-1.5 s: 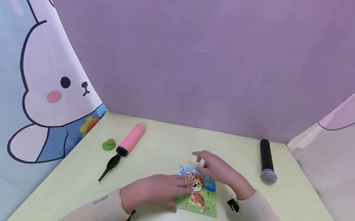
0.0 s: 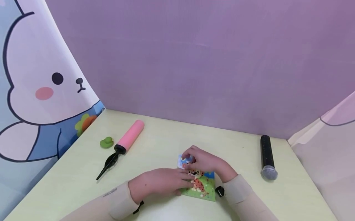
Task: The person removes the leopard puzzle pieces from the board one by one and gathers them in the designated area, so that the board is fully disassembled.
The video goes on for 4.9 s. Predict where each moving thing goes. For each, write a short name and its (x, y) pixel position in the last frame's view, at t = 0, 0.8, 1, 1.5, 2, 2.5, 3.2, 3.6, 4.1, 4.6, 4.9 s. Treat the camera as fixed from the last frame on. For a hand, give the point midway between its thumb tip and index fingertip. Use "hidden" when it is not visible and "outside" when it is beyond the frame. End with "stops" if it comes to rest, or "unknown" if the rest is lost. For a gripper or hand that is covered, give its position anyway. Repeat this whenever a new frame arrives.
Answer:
puzzle piece with sun and leopard ear: (185, 161) (185, 161) (185, 160) (186, 160) (187, 159) (198, 156) (221, 163) (224, 166) (225, 167) stops
right hand: (182, 163) (182, 162) (183, 162) (183, 162) (184, 159) (194, 153) (219, 160) (220, 163) (221, 163) (221, 160) (217, 156)

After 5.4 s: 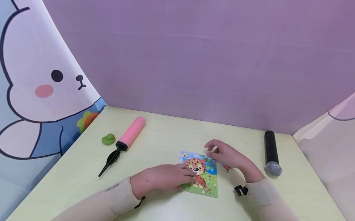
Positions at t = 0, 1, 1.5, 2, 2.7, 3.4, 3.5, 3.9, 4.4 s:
right hand: (205, 152) (193, 161) (193, 161) (194, 163) (191, 161) stops

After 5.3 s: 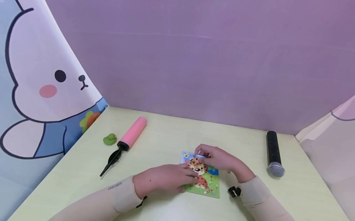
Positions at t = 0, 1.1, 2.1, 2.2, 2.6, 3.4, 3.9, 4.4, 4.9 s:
puzzle piece with leopard forehead: (201, 158) (226, 156) (243, 166) stops
right hand: (196, 158) (224, 152) (238, 164) (237, 164) (237, 164) (218, 157) (209, 163) stops

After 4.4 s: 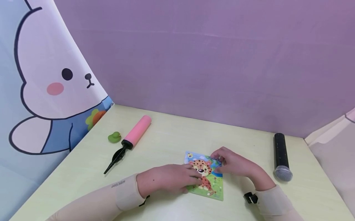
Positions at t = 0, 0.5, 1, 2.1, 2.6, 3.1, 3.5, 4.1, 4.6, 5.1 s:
puzzle piece with green leaves: (216, 164) (216, 164) (216, 163) (216, 162) (219, 159) (246, 153) (259, 162) (265, 175) stops
right hand: (211, 166) (211, 166) (210, 167) (210, 165) (214, 159) (238, 154) (253, 160) (259, 170) stops

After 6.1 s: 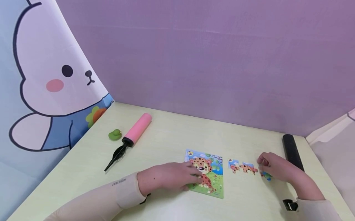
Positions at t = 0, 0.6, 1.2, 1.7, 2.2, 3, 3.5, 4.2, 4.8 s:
left hand: (195, 187) (194, 187) (195, 187) (195, 182) (195, 185) (194, 185) (198, 189) (200, 195) (200, 195)
right hand: (258, 165) (258, 164) (243, 155) (211, 153) (193, 158) (191, 164) (190, 165) (191, 164) (192, 162)

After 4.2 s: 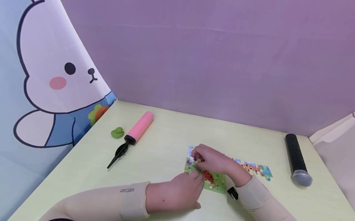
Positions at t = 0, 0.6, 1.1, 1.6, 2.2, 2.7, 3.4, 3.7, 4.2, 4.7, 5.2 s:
puzzle piece with purple flower: (191, 161) (192, 160) (196, 159) (214, 151) (236, 173) (236, 174) (236, 177) stops
right hand: (193, 163) (194, 161) (193, 160) (212, 149) (235, 171) (234, 175) (233, 177) (233, 177) (232, 175) (222, 166) (211, 162)

